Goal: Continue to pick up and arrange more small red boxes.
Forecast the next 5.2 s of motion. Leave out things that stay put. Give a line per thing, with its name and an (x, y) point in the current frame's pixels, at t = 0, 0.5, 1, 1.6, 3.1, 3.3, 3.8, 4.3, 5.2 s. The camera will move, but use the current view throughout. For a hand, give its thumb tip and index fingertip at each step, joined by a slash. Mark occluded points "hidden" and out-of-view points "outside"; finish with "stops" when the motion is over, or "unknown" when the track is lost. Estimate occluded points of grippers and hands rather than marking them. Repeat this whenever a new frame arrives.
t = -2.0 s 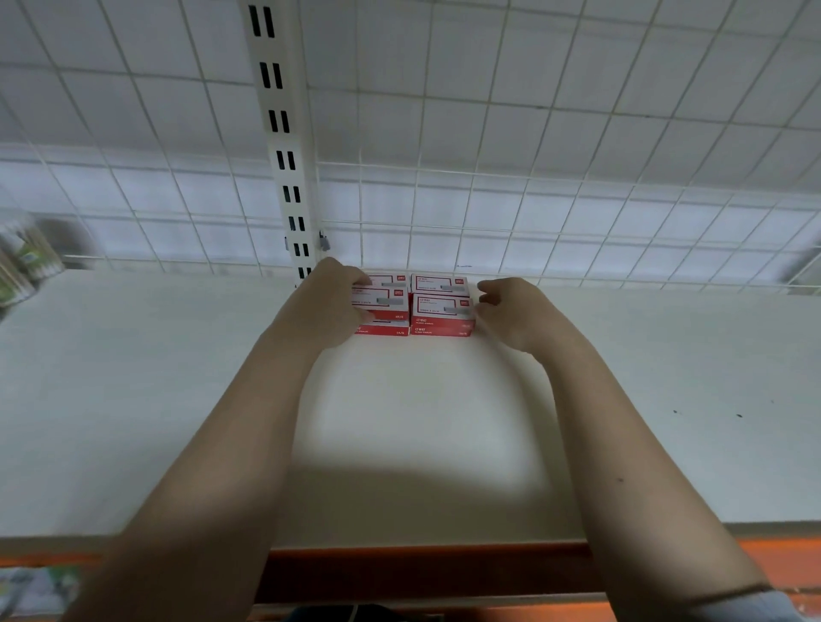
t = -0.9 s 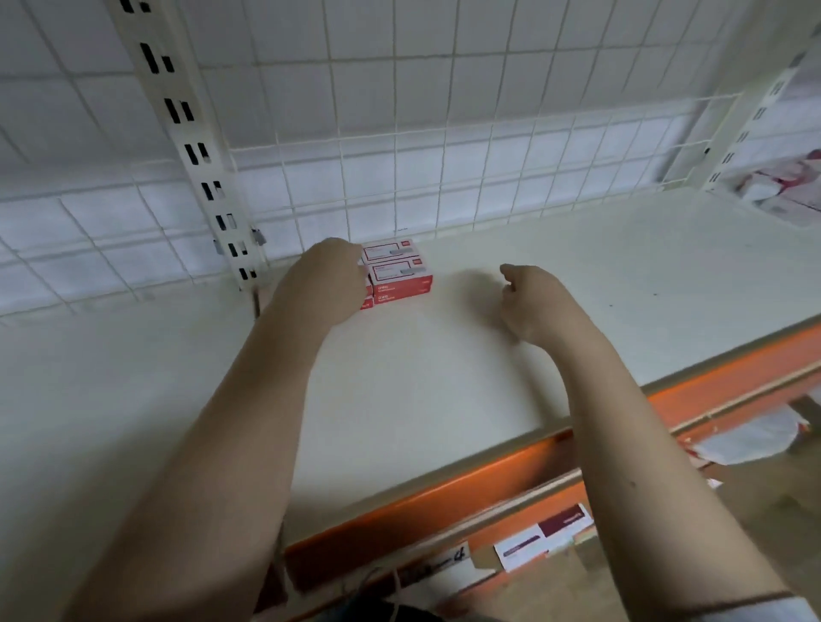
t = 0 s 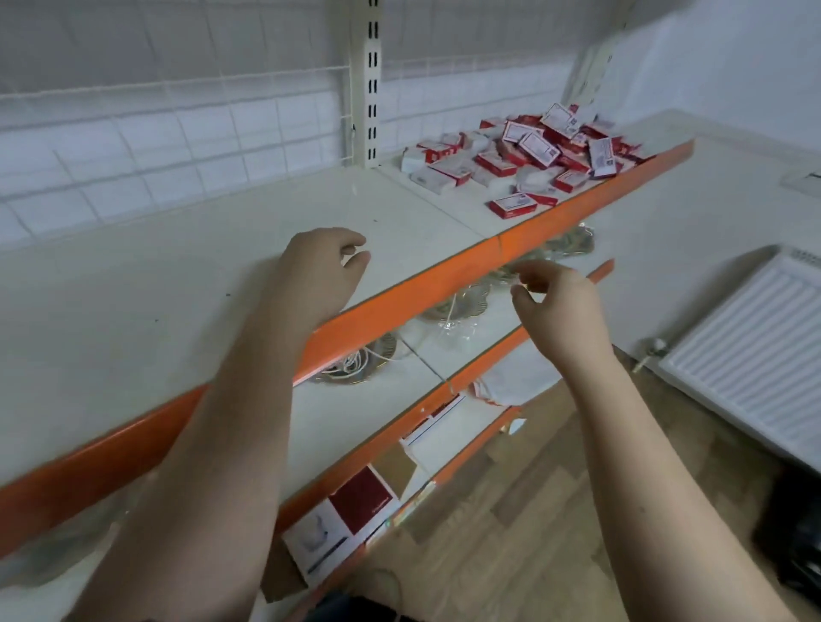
small red and white box: (512, 205) (512, 205) (512, 205) (514, 203) outside outside outside outside outside
small red and white box: (540, 195) (540, 195) (534, 194) (562, 154) (211, 311) (107, 325) outside outside outside
left hand: (365, 248)/(364, 235) (477, 189)/(472, 181) (491, 155)/(483, 152) (518, 210)/(503, 201) outside outside outside outside outside
right hand: (520, 282)/(516, 261) (574, 210)/(569, 194) (542, 202)/(540, 182) (560, 166)/(570, 157) (225, 330)/(231, 293) (124, 343)/(133, 301) outside outside outside

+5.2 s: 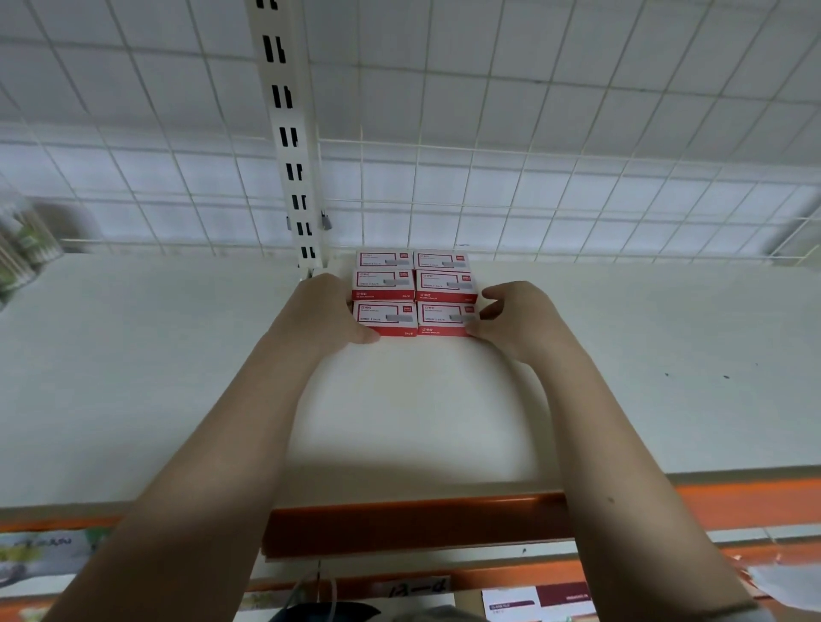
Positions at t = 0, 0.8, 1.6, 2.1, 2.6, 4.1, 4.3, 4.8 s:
left hand: (380, 334)/(374, 313) (385, 333)/(382, 326) outside/(808, 409) outside outside outside outside outside
right hand: (467, 317)/(485, 285) (559, 389)/(556, 366) outside outside outside outside outside outside

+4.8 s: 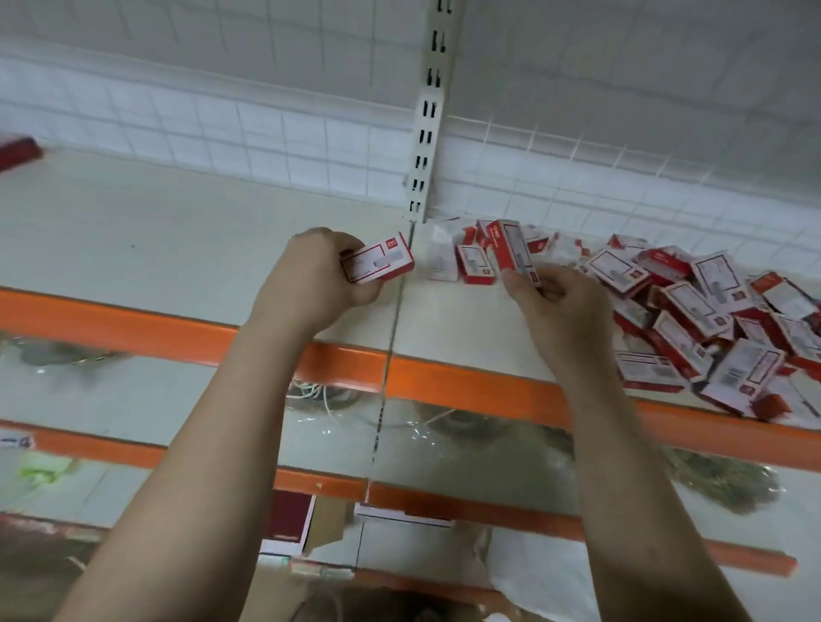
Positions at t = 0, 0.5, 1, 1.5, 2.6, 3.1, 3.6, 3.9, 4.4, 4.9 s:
small red and white box: (377, 260) outside outside outside outside stops
small red and white box: (513, 253) (152, 256) (44, 174) outside outside stops
left hand: (380, 279)/(359, 266) outside outside outside outside outside outside outside outside/(45, 187) (250, 323)/(287, 309)
right hand: (507, 266)/(506, 275) (158, 270)/(174, 271) (53, 190)/(66, 187) (2, 149)/(21, 155) outside outside outside outside (42, 319)/(95, 300) (350, 521)/(394, 489)

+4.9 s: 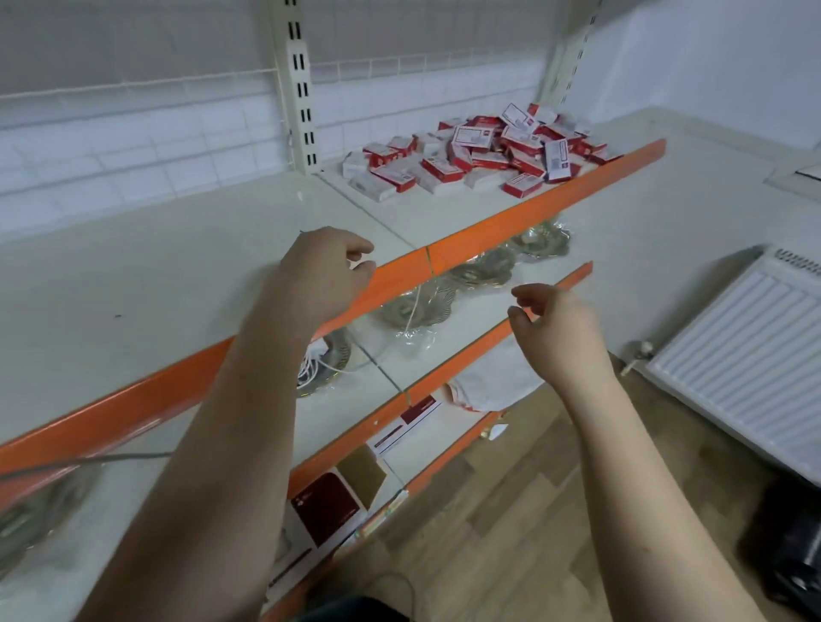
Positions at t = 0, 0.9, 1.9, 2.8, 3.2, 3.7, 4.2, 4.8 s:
small red and white box: (472, 136) (472, 136) (455, 154) (256, 272) (20, 431) outside outside outside
small red and white box: (521, 140) (521, 140) (532, 115) (385, 201) (267, 268) (14, 287) outside outside
left hand: (372, 257)/(375, 240) (467, 141)/(467, 146) (470, 159)/(458, 166) (277, 285)/(231, 270) (39, 448)/outside outside outside outside
right hand: (518, 303)/(514, 283) (558, 150)/(552, 149) (536, 128)/(534, 127) (395, 215)/(385, 201) (275, 287)/(273, 265) (31, 300)/(44, 282) outside outside

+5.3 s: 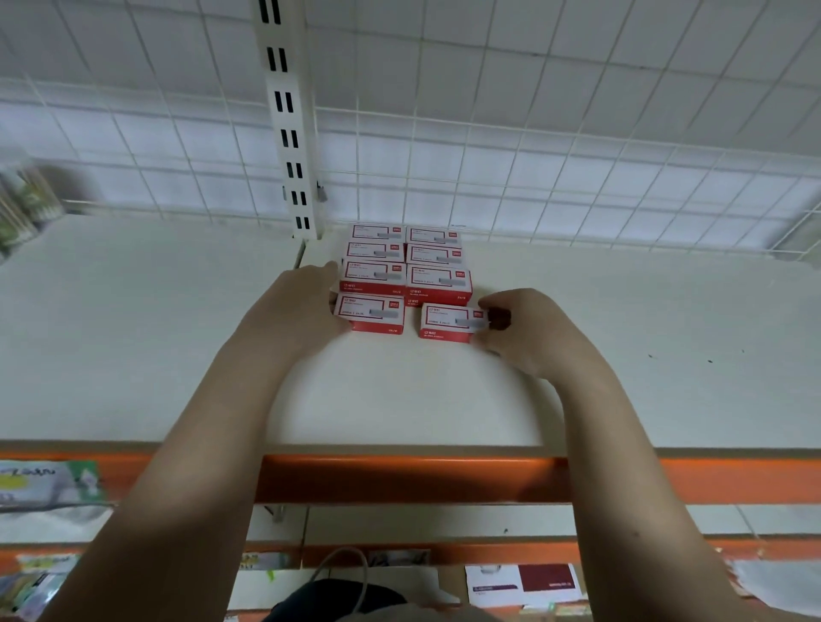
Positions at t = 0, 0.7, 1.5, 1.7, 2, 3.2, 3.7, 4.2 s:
small red and white box: (454, 323) (437, 321) stops
left hand: (361, 315)/(340, 304) (350, 264)/(359, 251) (729, 372)/(729, 350) outside outside outside outside outside
right hand: (473, 328)/(472, 317) (505, 336)/(513, 306) outside outside outside outside outside outside

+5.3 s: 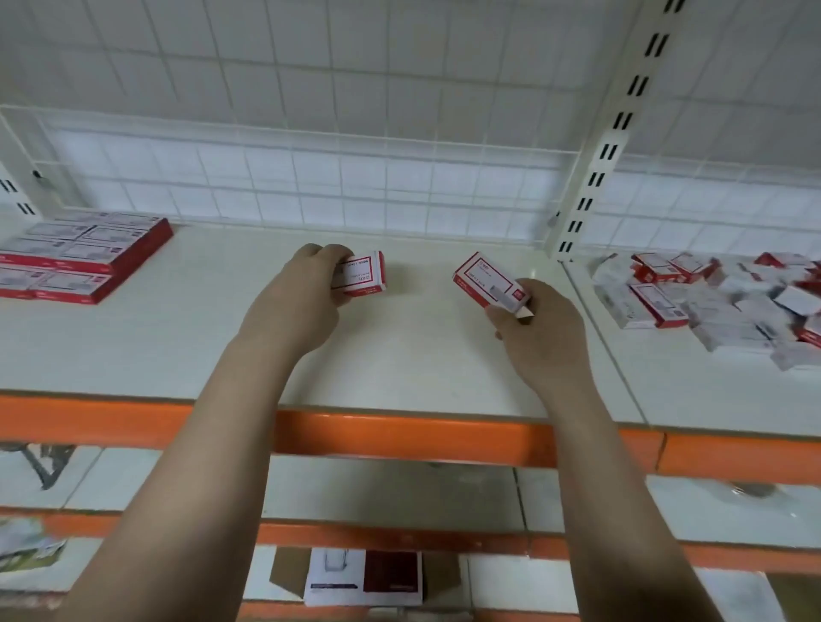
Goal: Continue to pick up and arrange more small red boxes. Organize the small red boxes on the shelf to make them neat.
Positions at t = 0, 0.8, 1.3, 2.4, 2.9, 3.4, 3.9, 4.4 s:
small red and white box: (358, 274) outside outside outside outside outside outside hidden
small red and white box: (491, 285) (167, 218) (88, 248) (64, 277) (53, 274) (51, 274) (51, 274) hidden
left hand: (338, 288)/(349, 251) outside outside outside outside/(11, 226) outside/(29, 222) (177, 274)/(216, 268) (513, 346)/(530, 333)
right hand: (493, 305)/(494, 291) (171, 233)/(177, 225) (93, 261)/(98, 241) (73, 278)/(105, 256) (68, 278)/(79, 256) (123, 289)/(157, 270) (293, 364)/(333, 334) (724, 490)/(730, 453)

